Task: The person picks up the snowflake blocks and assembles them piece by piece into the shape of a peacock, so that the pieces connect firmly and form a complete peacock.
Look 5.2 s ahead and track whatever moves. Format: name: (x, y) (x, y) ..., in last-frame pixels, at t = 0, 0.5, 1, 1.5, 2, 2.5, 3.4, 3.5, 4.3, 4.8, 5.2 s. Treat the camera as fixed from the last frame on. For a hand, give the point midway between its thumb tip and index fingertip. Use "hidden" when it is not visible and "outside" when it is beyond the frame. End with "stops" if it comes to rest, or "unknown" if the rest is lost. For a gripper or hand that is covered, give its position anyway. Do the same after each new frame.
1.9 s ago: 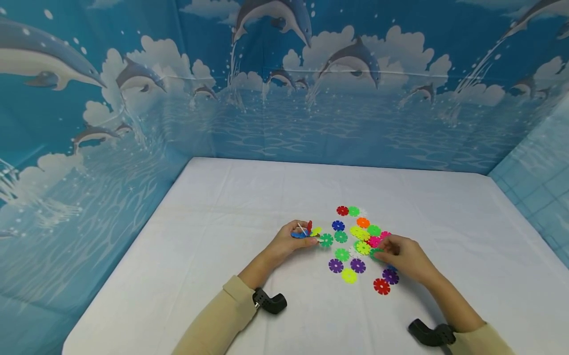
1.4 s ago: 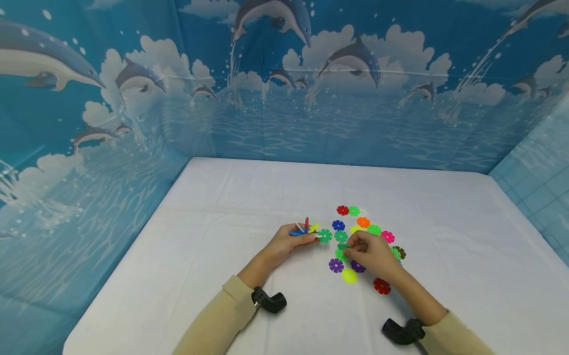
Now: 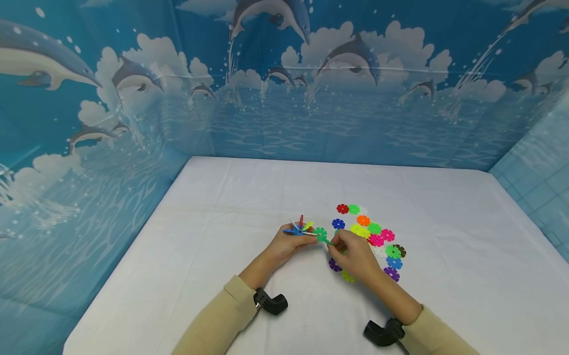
light green snowflake block: (393, 251) (393, 251) (393, 251) (393, 251) (393, 251) (393, 251) (393, 251) (393, 251) (393, 251) (392, 251) (368, 242)
right hand: (339, 248) (338, 249) (340, 248) (340, 243) (339, 248) (337, 249) (337, 248) (338, 248) (391, 246) (398, 252) (376, 244)

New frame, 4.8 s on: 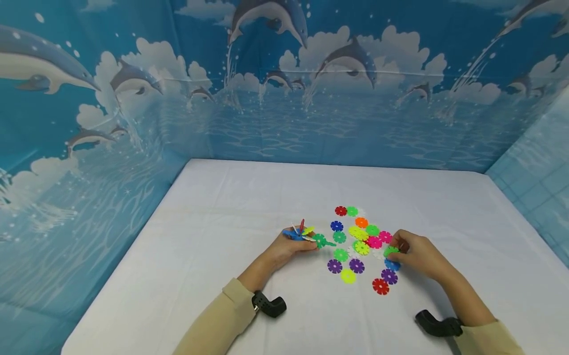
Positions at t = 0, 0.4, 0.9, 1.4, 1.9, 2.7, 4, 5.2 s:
multicolored snowflake block assembly: (306, 236) (305, 237) (305, 237) (309, 239) (309, 244) (311, 240) (314, 242) (316, 245)
dark green snowflake block: (330, 244) (328, 248) (328, 249) (327, 255) hidden hidden hidden hidden
light green snowflake block: (390, 252) (366, 243) (333, 243) (330, 247) (329, 257) (330, 252) (334, 249) (335, 255)
brown snowflake block: (397, 252) (397, 252) (397, 252) (397, 252) (397, 252) (397, 252) (397, 252) (348, 242)
left hand: (324, 242) (324, 244) (325, 243) (325, 248) (324, 255) (326, 243) stops
right hand: (396, 254) (374, 245) (341, 245) (336, 249) (337, 257) (337, 251) (398, 245) (356, 239)

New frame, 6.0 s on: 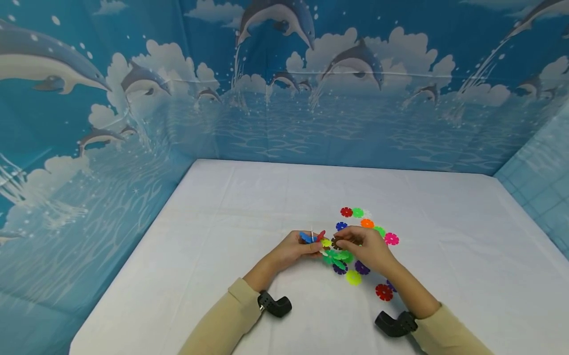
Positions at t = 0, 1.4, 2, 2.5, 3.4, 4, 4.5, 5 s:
brown snowflake block: (338, 242) (332, 238) (331, 237) (329, 234) stops
light blue snowflake block: (399, 270) (399, 270) (399, 270) (398, 269) (358, 239) (342, 241) (344, 243) (338, 243)
right hand: (344, 241) (360, 235) (394, 256) (407, 271) (365, 243) (349, 244) (350, 246) (344, 246)

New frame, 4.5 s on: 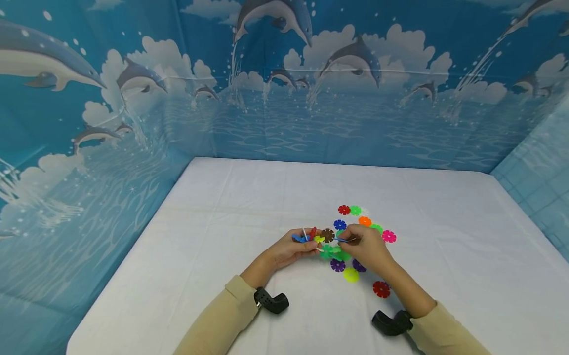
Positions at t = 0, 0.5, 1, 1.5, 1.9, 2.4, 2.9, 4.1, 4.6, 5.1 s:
light blue snowflake block: (341, 241) (336, 241) (330, 241) (328, 241) (329, 238) (333, 238) (334, 239) (336, 243) stops
pink snowflake block: (389, 236) (389, 236) (389, 236) (389, 236) (389, 236) (389, 236) (389, 236) (375, 230) (342, 237) (336, 236)
right hand: (348, 244) (342, 244) (338, 244) (337, 245) (337, 243) (365, 234) (395, 226) (383, 232) (351, 240) (346, 239)

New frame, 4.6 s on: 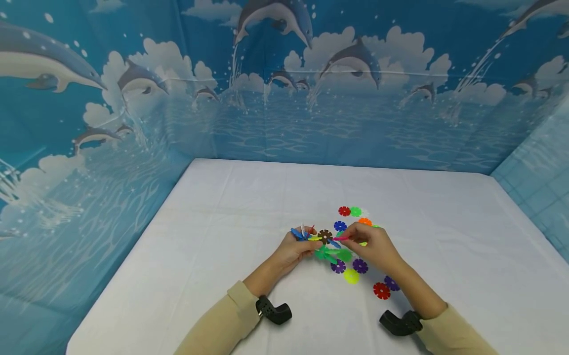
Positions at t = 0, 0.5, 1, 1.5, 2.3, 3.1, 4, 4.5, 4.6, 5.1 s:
pink snowflake block: (342, 238) (337, 237) (335, 237) (335, 239) (333, 243) (334, 248) (339, 244) (339, 239) stops
right hand: (351, 241) (347, 240) (347, 242) (347, 243) (345, 248) (345, 253) (354, 249) (377, 264) (380, 273) (387, 289)

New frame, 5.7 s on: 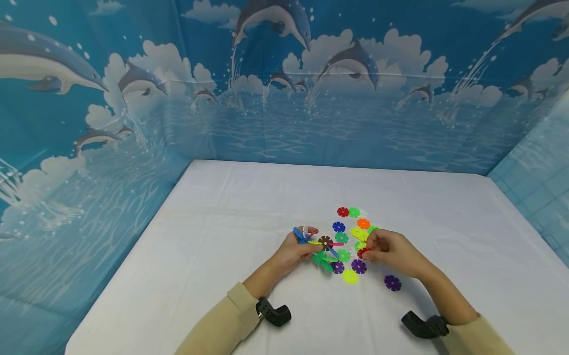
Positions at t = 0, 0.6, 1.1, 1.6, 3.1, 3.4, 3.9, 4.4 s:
brown snowflake block: (325, 243) (327, 248) (327, 252) (326, 253) (334, 245) (335, 249) stops
light blue snowflake block: (333, 252) (334, 261) hidden hidden hidden (341, 260) (340, 264) (339, 264)
pink snowflake block: (337, 245) (339, 252) (338, 257) (337, 259) (347, 246) (346, 254) (345, 258) (345, 258)
red snowflake block: (364, 253) (341, 245) (337, 248) (334, 251) (343, 238) (344, 245) stops
purple snowflake block: (392, 283) (392, 283) (392, 283) hidden (391, 282) (384, 267) (363, 243) (340, 234)
right hand: (374, 253) (352, 246) (346, 250) (344, 254) (397, 285) (390, 267) (370, 241) (351, 230)

